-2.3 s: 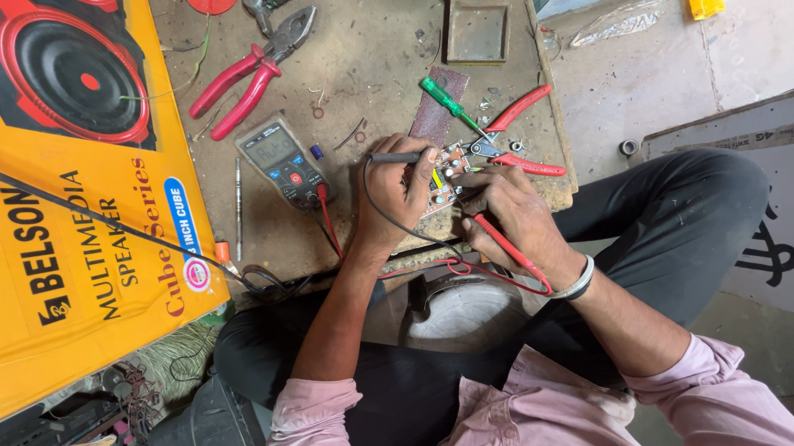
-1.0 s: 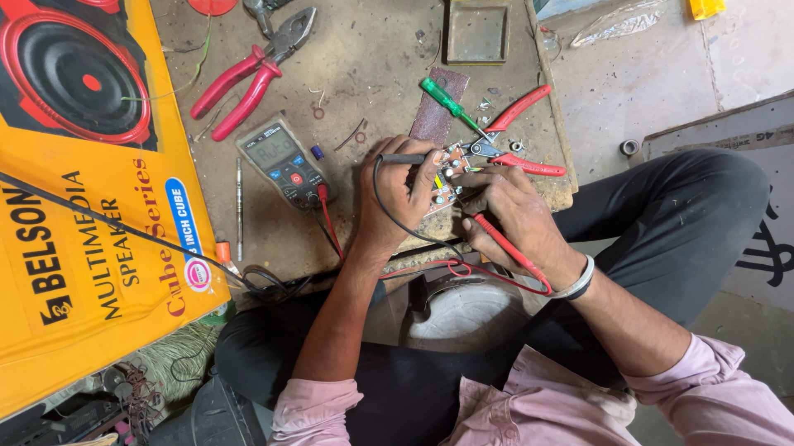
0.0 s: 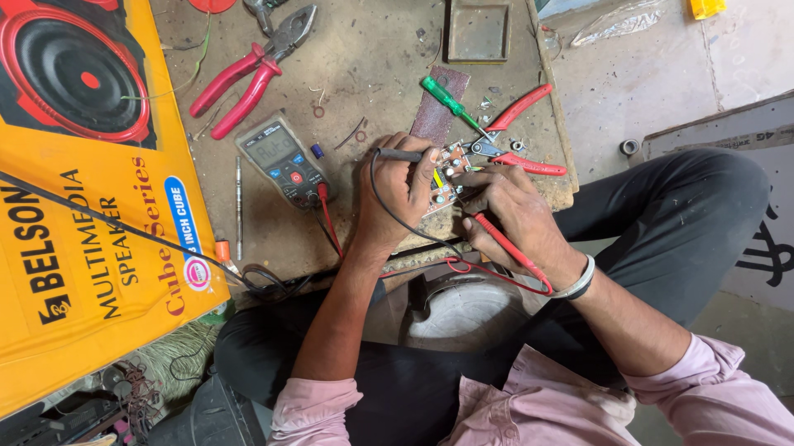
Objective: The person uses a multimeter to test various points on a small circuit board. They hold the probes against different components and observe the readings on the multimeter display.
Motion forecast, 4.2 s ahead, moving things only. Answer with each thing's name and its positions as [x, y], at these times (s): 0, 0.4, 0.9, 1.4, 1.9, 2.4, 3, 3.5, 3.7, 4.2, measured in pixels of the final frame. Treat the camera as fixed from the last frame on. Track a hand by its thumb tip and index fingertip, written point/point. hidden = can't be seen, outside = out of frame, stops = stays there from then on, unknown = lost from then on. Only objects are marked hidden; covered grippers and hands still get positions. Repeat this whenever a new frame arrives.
black multimeter probe: [406, 155] [402, 155] [396, 149] [397, 148] [397, 149] [401, 152] [397, 159] [414, 166] [417, 165] [426, 168]
red multimeter probe: [500, 238] [501, 239] [501, 237] [502, 239] [502, 239] [501, 240] [502, 248] [508, 256] stops
left hand: [435, 151]/[430, 149] [436, 150]/[431, 151] [427, 146]/[423, 150] [430, 147]/[425, 153] [429, 147]/[424, 155] [434, 148]/[430, 150] [430, 155]/[426, 154] [450, 159]/[447, 163] [454, 160]/[449, 163] [457, 161]/[452, 162]
right hand: [468, 226]/[477, 207] [470, 226]/[477, 208] [470, 226]/[479, 208] [469, 226]/[478, 208] [470, 227]/[479, 209] [469, 227]/[478, 209] [467, 233]/[479, 211] [477, 239]/[491, 223] stops

